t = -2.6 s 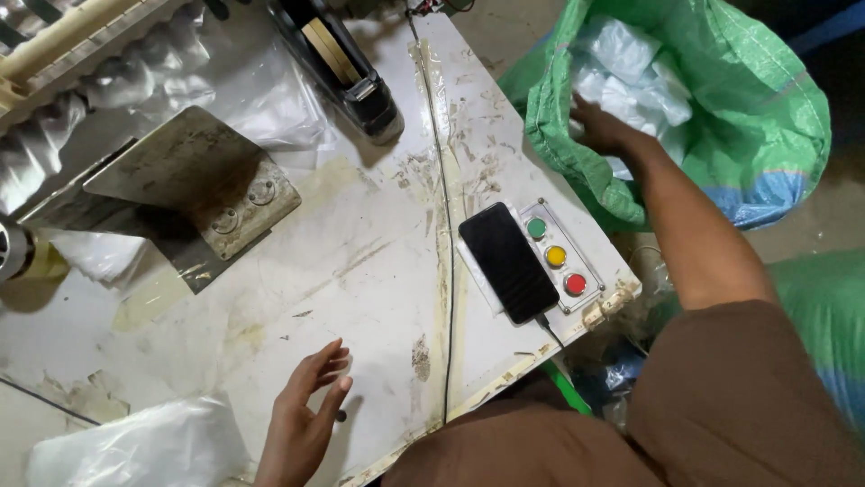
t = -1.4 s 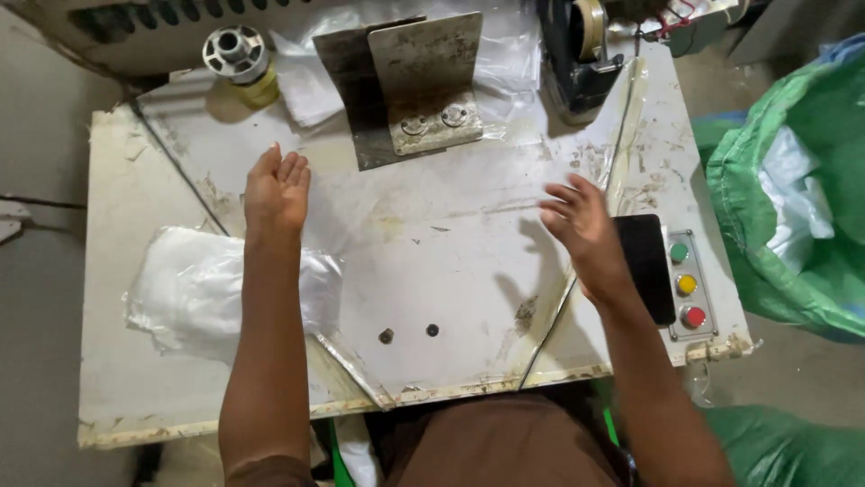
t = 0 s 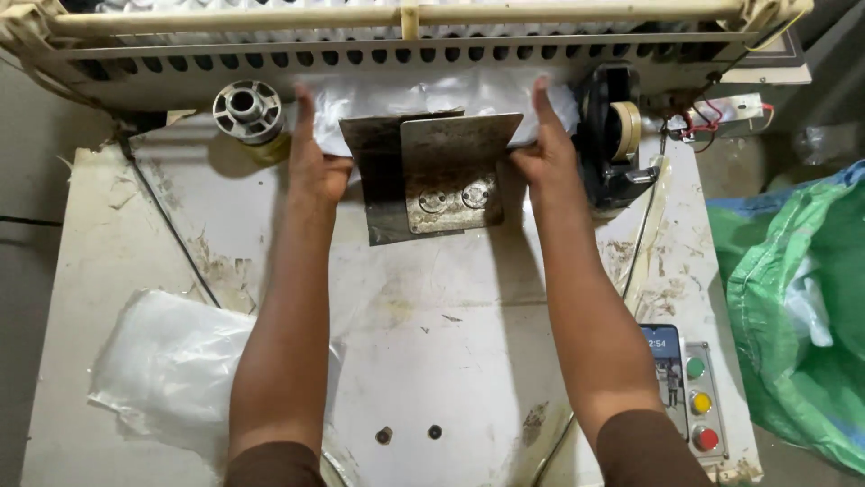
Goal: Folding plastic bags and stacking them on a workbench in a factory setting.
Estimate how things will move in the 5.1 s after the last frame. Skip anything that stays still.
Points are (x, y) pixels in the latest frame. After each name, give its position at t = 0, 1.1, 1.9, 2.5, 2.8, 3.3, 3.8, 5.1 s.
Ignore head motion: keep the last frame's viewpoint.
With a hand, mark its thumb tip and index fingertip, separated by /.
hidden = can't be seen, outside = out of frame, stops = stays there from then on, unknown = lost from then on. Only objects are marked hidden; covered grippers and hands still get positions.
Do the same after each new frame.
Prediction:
stack of clear plastic bags: (345, 115) (187, 165) (474, 439) (519, 463) outside outside (481, 431) (525, 369)
stack of clear plastic bags: (520, 106) (585, 131) (542, 271) stops
left hand: (298, 109)/(325, 111) (207, 182)/(172, 201) outside/(456, 427) (462, 478)/(458, 469) outside outside (463, 443)/(430, 396) (293, 395)/(293, 392)
right hand: (534, 75)/(516, 96) (580, 173)/(590, 172) outside/(475, 432) outside/(535, 453) outside outside (501, 435)/(498, 418) (519, 394)/(528, 370)

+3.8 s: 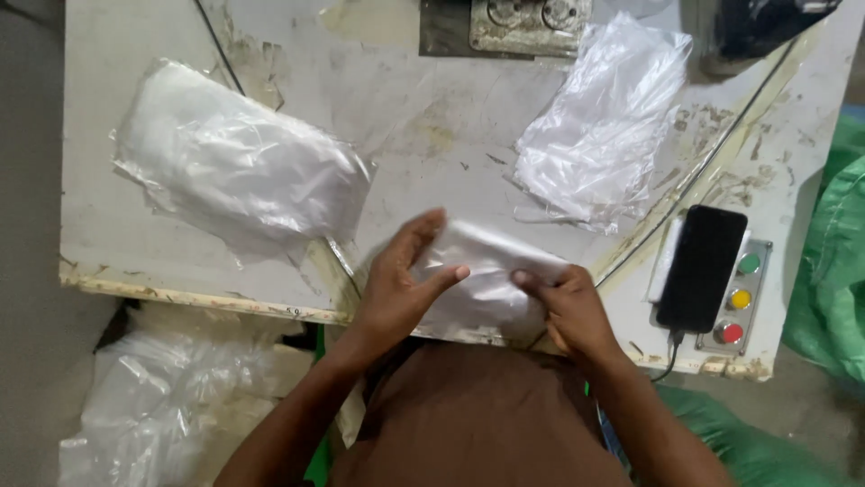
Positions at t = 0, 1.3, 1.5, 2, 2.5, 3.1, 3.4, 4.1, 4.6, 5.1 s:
stack of clear plastic bags: (489, 275) (555, 223) (514, 247) (518, 244) (490, 206) (477, 257) (487, 254) (483, 277) (491, 303) (492, 310)
single clear wrapper bag: hidden (255, 161) (267, 168) (477, 219) (490, 206) (484, 258) (490, 254) (484, 271) (491, 303) (492, 310)
left hand: (471, 271)/(445, 223) (301, 195)/(301, 193) (335, 222)/(352, 227) (465, 269)/(472, 221) (514, 283)/(535, 270) (493, 269)/(476, 212) (494, 265)/(479, 212) (495, 281)/(460, 219) (493, 287)/(494, 283) (503, 286)/(493, 287)
right hand: (509, 281)/(510, 266) (540, 244)/(557, 221) (507, 271)/(508, 248) (534, 266)/(547, 248) (512, 252)/(504, 249) (515, 243)/(501, 238) (512, 275)/(522, 220) (506, 276)/(513, 232) (517, 283)/(508, 281) (539, 294)/(510, 287)

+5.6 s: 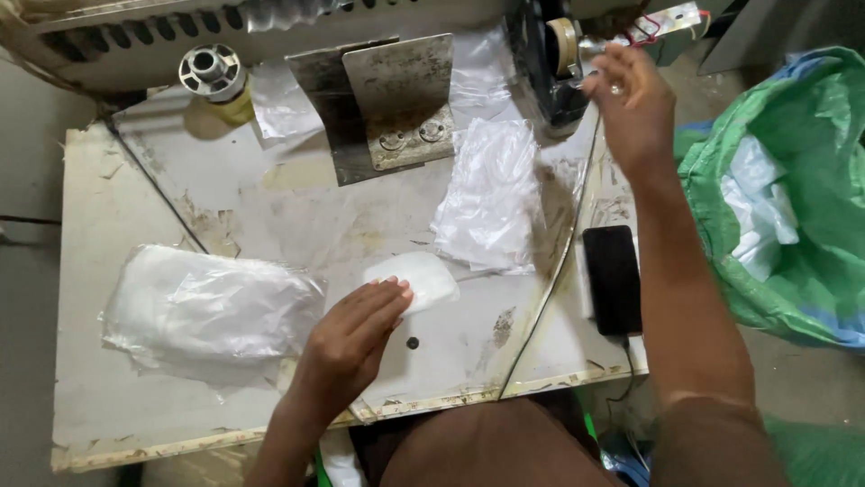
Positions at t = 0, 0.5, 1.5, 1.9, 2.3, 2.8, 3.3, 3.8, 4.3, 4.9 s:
stack of clear plastic bags: (412, 281) (434, 313) (464, 305) stops
stack of clear plastic bags: (489, 195) (489, 195) (493, 198) (486, 195) (499, 197) (485, 361) (446, 393) (437, 409) (425, 331) (455, 303)
single clear wrapper bag: (412, 281) (434, 313) (464, 305) stops
left hand: (397, 323)/(411, 299) (429, 346)/(439, 330) (458, 238)/(435, 203) (431, 204)/(428, 195) (442, 204)/(459, 192) (422, 335)/(430, 331) (414, 427)/(432, 406) (428, 421)/(422, 401) (396, 334)/(387, 302) (295, 327)/(284, 326)
right hand: (582, 90)/(591, 65) (593, 61)/(579, 80) (519, 213)/(552, 183) (493, 190)/(509, 177) (501, 187)/(510, 184) (499, 343)/(479, 302) (489, 379)/(470, 326) (464, 376)/(436, 395) (438, 357)/(437, 319) (454, 322)/(450, 295)

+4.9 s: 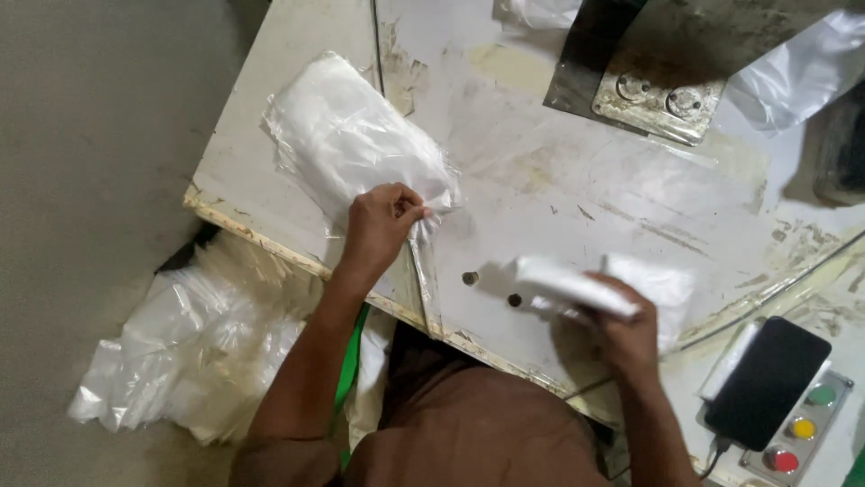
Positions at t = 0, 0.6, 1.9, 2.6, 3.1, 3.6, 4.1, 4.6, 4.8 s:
stack of clear plastic bags: (574, 288) (580, 223) (578, 241) (570, 281) (564, 277) (561, 312) (565, 368) (556, 372) (565, 356)
single clear wrapper bag: (368, 149) (381, 165) (577, 244) (580, 284) (567, 278) (563, 307) (565, 368) (556, 372) (565, 356)
left hand: (431, 217)/(423, 209) (415, 220)/(411, 209) (595, 331)/(623, 319) (575, 303)/(565, 240) (558, 281)/(564, 231) (560, 304)/(562, 265) (558, 338)/(560, 334) (558, 328)/(552, 328) (574, 316)/(574, 312)
right hand: (575, 309)/(588, 282) (570, 237)/(593, 213) (611, 298)/(604, 291) (624, 293)/(640, 256) (550, 295)/(579, 243) (584, 309)/(593, 277) (593, 350)/(574, 339) (578, 340)/(571, 337) (590, 326)/(582, 328)

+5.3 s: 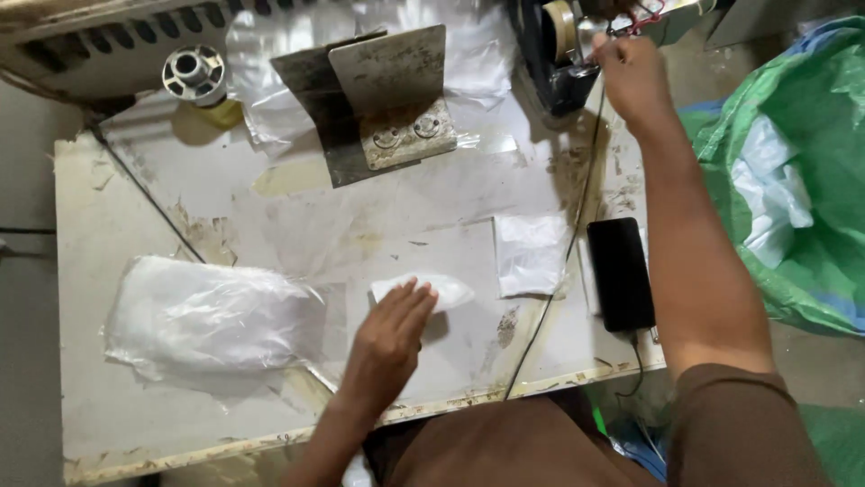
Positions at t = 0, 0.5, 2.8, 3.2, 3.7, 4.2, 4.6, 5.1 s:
stack of clear plastic bags: (423, 292) (448, 292) hidden hidden hidden hidden hidden hidden
stack of clear plastic bags: (270, 97) (270, 97) (270, 97) (270, 97) (270, 97) (270, 97) (274, 87) (266, 79)
stack of clear plastic bags: (478, 61) (478, 61) (478, 61) (478, 61) (478, 61) (478, 61) (470, 41) (462, 31)
single clear wrapper bag: (423, 292) (448, 292) hidden hidden hidden hidden hidden hidden
left hand: (409, 313)/(433, 291) (452, 322)/(462, 303) (278, 322)/(245, 305) (218, 334)/(181, 321) (166, 341)/(157, 332) (273, 273)/(248, 246) (253, 89)/(266, 103) (262, 80)/(280, 91)
right hand: (598, 32)/(596, 61) (584, 100)/(574, 107) unknown

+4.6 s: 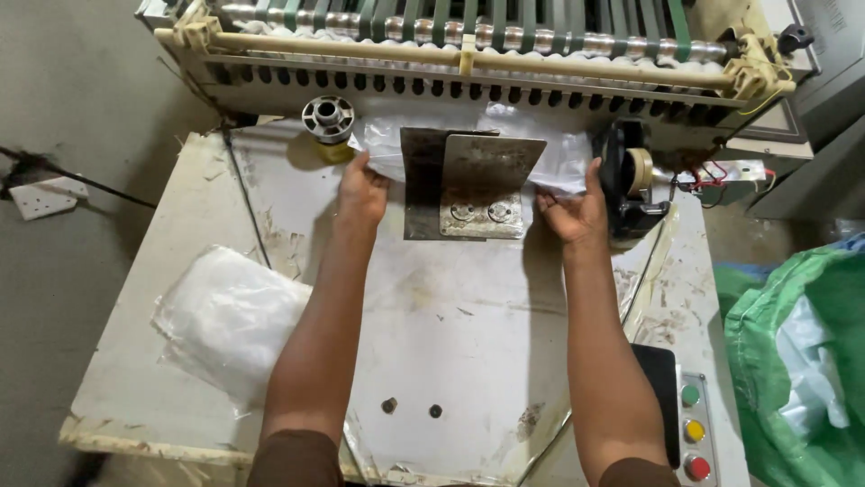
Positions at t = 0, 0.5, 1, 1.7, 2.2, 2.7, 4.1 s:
stack of clear plastic bags: (384, 146) (381, 140) (386, 133) (403, 112) (403, 117) (274, 172) (534, 320)
stack of clear plastic bags: (561, 160) (560, 152) (551, 143) (553, 139) (557, 140) (626, 202) (617, 314)
left hand: (368, 144)/(368, 155) (379, 139)/(385, 150) (339, 141)/(374, 141) (419, 134)/(412, 137) (397, 136)/(382, 135) (308, 199)/(277, 189) (484, 342)/(465, 312)
right hand: (599, 157)/(562, 173) (587, 136)/(549, 165) (594, 150)/(550, 166) (534, 155)/(538, 168) (552, 164)/(559, 171) (618, 213)/(639, 226) (541, 333)/(547, 329)

